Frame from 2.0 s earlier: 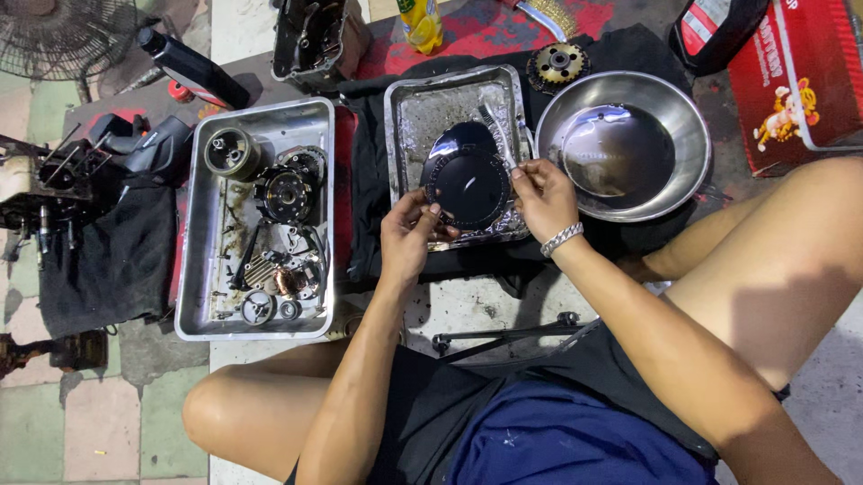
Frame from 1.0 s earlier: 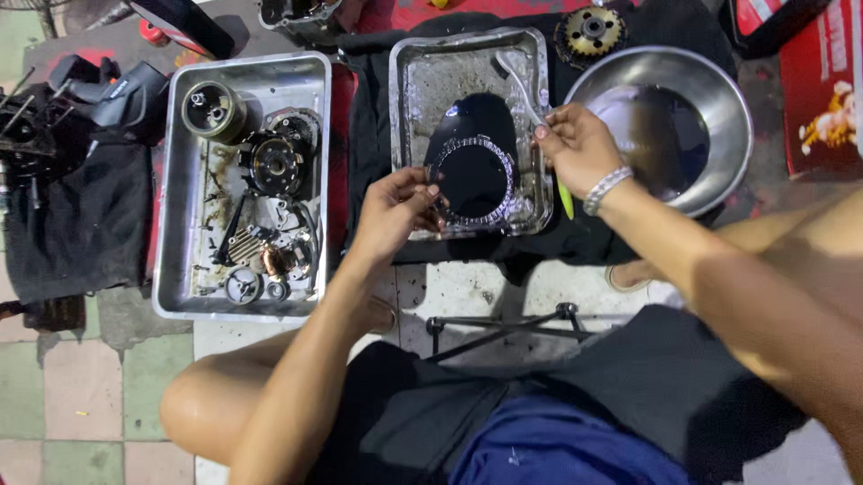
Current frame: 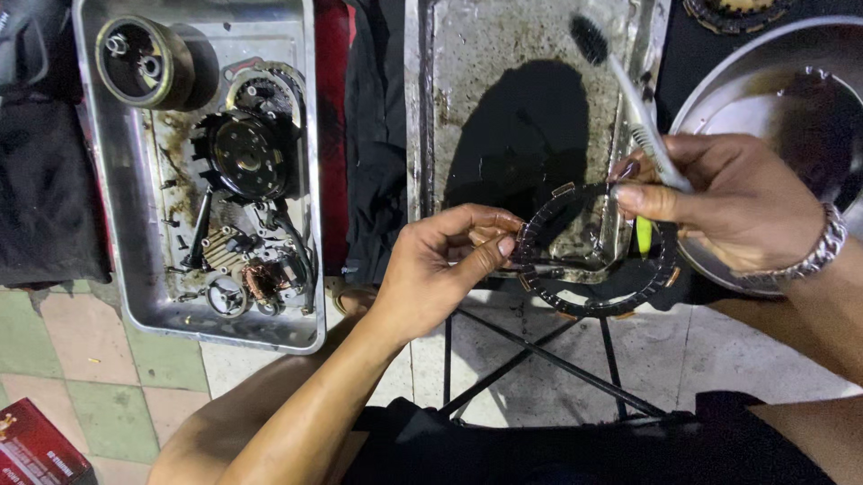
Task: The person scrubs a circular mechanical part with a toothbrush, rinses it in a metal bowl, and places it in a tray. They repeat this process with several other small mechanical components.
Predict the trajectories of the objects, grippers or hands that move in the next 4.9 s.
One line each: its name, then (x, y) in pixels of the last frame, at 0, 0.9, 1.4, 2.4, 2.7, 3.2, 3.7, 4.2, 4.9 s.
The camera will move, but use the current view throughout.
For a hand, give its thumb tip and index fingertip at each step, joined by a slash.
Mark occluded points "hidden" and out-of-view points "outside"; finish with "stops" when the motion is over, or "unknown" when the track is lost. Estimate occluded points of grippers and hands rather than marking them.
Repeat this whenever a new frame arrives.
grey-white toothbrush: (639, 119) (614, 136) (617, 138) (609, 140) (615, 135) (613, 142) (606, 151) (557, 197) (558, 191)
black tabbed clutch friction ring: (597, 249) (594, 260) (594, 262) (598, 274) (593, 267) (587, 267) (587, 273) (585, 282) (593, 299)
left hand: (510, 248)/(518, 227) (505, 269)/(513, 257) (507, 277)/(515, 262) (502, 274)/(513, 266) (504, 283)/(514, 256) (503, 275)/(513, 260) (501, 277)/(508, 269) (515, 280)/(517, 261) (515, 289)/(525, 269)
right hand: (631, 198)/(621, 185) (591, 215)/(598, 199) (590, 220)/(599, 207) (581, 226)/(594, 215) (585, 219)/(602, 210) (591, 226)/(597, 209) (581, 229)/(596, 217) (556, 267)/(566, 247) (559, 263)/(567, 250)

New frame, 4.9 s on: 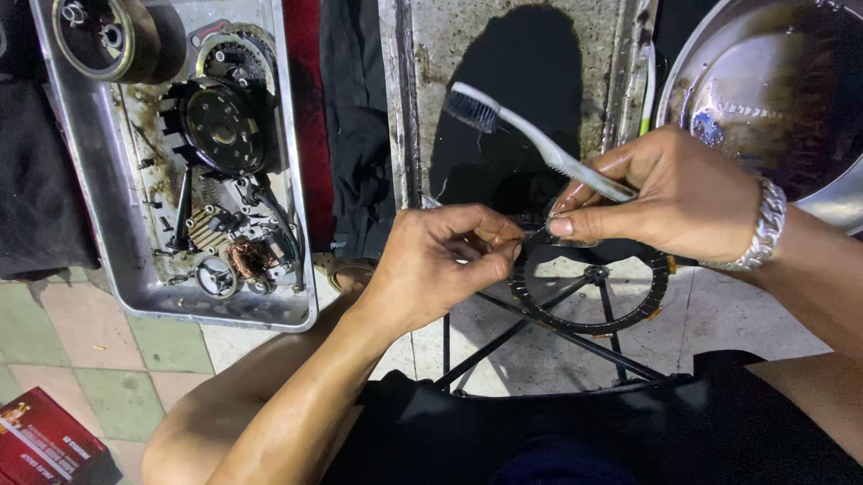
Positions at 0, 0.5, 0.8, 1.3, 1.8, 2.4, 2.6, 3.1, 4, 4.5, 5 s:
grey-white toothbrush: (553, 152) (547, 158) (545, 159) (580, 103) (544, 188) (555, 167) (540, 191) (577, 129) (591, 116) (579, 131) (553, 167)
black tabbed clutch friction ring: (591, 267) (588, 271) (587, 272) (563, 226) (506, 182) (511, 182) (508, 183) (513, 178) (518, 173) (535, 206) (503, 184)
left hand: (508, 260)/(519, 238) (507, 260)/(513, 245) (505, 262)/(514, 243) (496, 238)/(496, 212) (454, 199)/(451, 178) (451, 199)/(448, 176) (446, 199)/(446, 175) (449, 199)/(449, 176) (452, 199)/(449, 175) (473, 232)/(469, 170) (455, 196)/(456, 167)
right hand: (554, 230)/(564, 215) (549, 235)/(562, 227) (549, 234)/(559, 227) (564, 172)/(577, 166) (572, 205)/(570, 176) (572, 183)/(570, 169) (564, 204)/(564, 186) (600, 148)/(599, 127) (608, 144)/(605, 126) (600, 156)/(595, 145) (574, 193)/(573, 166)

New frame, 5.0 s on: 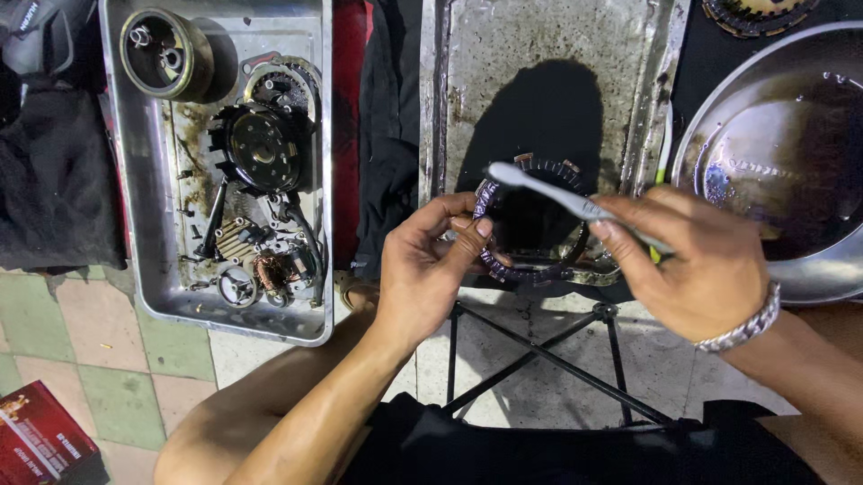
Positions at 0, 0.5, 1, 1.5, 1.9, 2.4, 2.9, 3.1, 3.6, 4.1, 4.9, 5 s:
grey-white toothbrush: (580, 206) (570, 215) (670, 113) (711, 97) (723, 99) (654, 187) (602, 233) (589, 241) (598, 235) stops
black tabbed clutch friction ring: (533, 220) (537, 217) (490, 181) (535, 160) (524, 155) (528, 175) (489, 180) (476, 175) (498, 159) (489, 160) (461, 119) (457, 120)
left hand: (486, 228)/(488, 200) (486, 228)/(489, 204) (456, 186)/(446, 169) (500, 155)/(485, 156) (495, 160)/(490, 161) (504, 167)/(485, 157) (450, 194)/(446, 164) (434, 196)/(428, 167) (457, 183)/(451, 160) (450, 186)/(439, 160) (442, 151)/(435, 136) (441, 157)/(434, 138)
right hand: (600, 233)/(600, 207) (583, 237)/(585, 214) (669, 129)/(681, 119) (701, 122)/(709, 99) (710, 119)/(712, 92) (653, 201)/(660, 192) (608, 239)/(612, 215) (585, 252)/(592, 233) (560, 301)/(555, 277) stops

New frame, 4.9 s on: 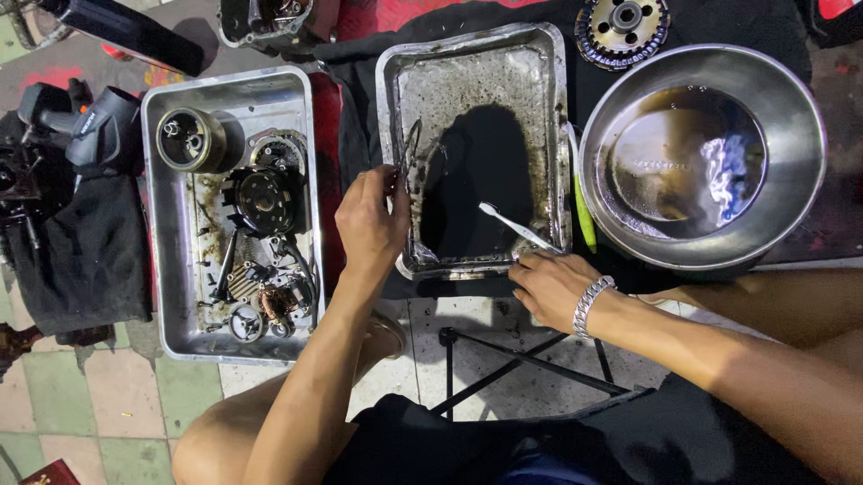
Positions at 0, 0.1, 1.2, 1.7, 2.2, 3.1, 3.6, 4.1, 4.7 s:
black tabbed clutch friction ring: (409, 158) (408, 159) (528, 136) (686, 159) (679, 145) (710, 144) (673, 124) (684, 158) (678, 152)
left hand: (399, 181)/(390, 170) (401, 187)/(392, 173) (489, 166)/(478, 154) (634, 146)/(633, 135) (653, 193)/(671, 179) (675, 188)/(693, 169) (631, 107)/(629, 96) (665, 209)/(669, 201) (666, 209)/(684, 175)
right hand: (522, 295)/(517, 276) (522, 297)/(518, 277) (521, 300)/(513, 282) (560, 301)/(554, 299) (823, 119)/(825, 103) (812, 112)/(815, 92) (816, 107)/(819, 90) (812, 106)/(817, 88) (800, 111)/(807, 91)

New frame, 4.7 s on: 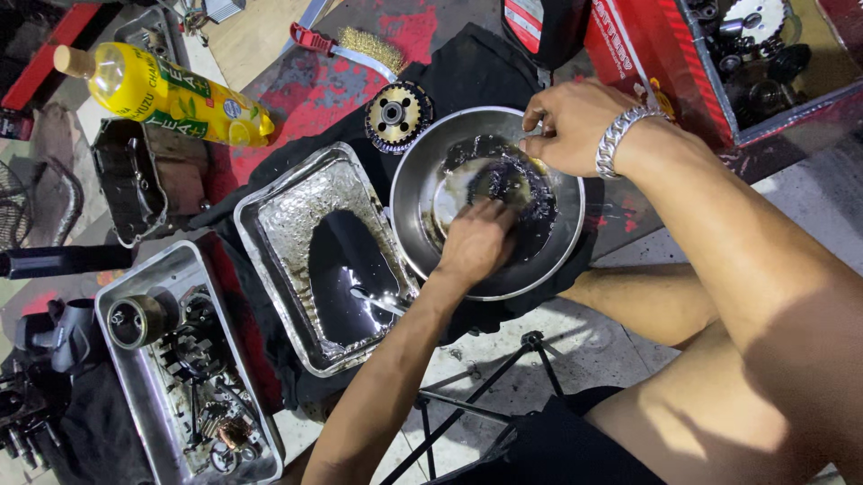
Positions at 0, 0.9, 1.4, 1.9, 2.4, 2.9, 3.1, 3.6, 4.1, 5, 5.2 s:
black tabbed clutch friction ring: (499, 191) (434, 173) (434, 175) (429, 164) (449, 177) (459, 193) (436, 170) (395, 131) (405, 119) stops
left hand: (513, 238)/(514, 207) (412, 189)/(403, 175) (411, 194)/(403, 180) (403, 203)/(390, 184) (431, 210)/(426, 193) (438, 225)/(433, 210) (430, 218)/(424, 209) (368, 154)/(360, 147) (392, 130)/(364, 117) (406, 159)/(348, 106) (405, 208)/(371, 177)
right hand: (525, 149)/(534, 127) (518, 143)/(526, 123) (516, 145)/(522, 123) (520, 147)/(526, 127) (517, 146)/(524, 125) (515, 147)/(524, 131) (515, 150)/(521, 128) (510, 154)/(518, 132) (508, 159)/(516, 135) (491, 164)/(497, 139) (473, 172)/(477, 149)

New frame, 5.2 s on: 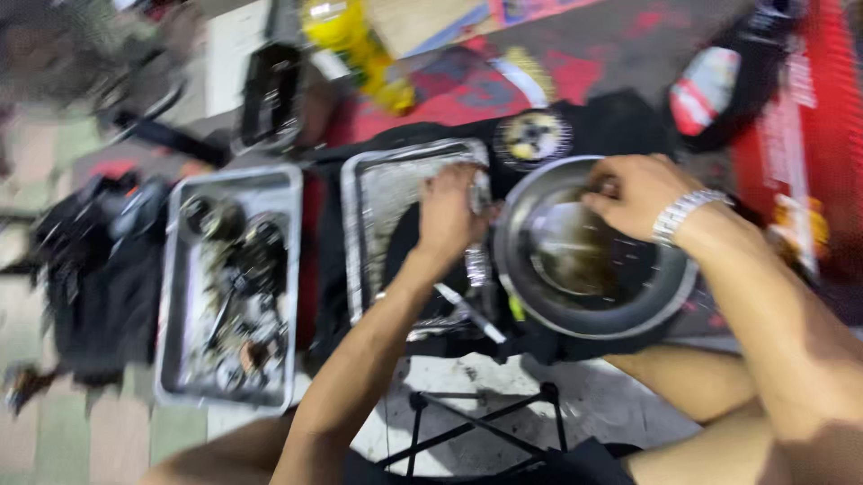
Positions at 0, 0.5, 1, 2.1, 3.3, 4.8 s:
stack of steel clutch rings: (263, 233) (263, 233) hidden (281, 233) (221, 236) (301, 253)
left hand: (498, 209)/(482, 169) (301, 264)/(293, 255) (309, 209)/(311, 205) (286, 219)/(292, 210) (219, 241)/(207, 232) (269, 262)/(274, 252)
right hand: (589, 203)/(596, 185) (451, 247)/(455, 230) (440, 275)/(441, 260) (448, 276)/(449, 257) (360, 257)/(364, 245) (370, 229)/(369, 226)

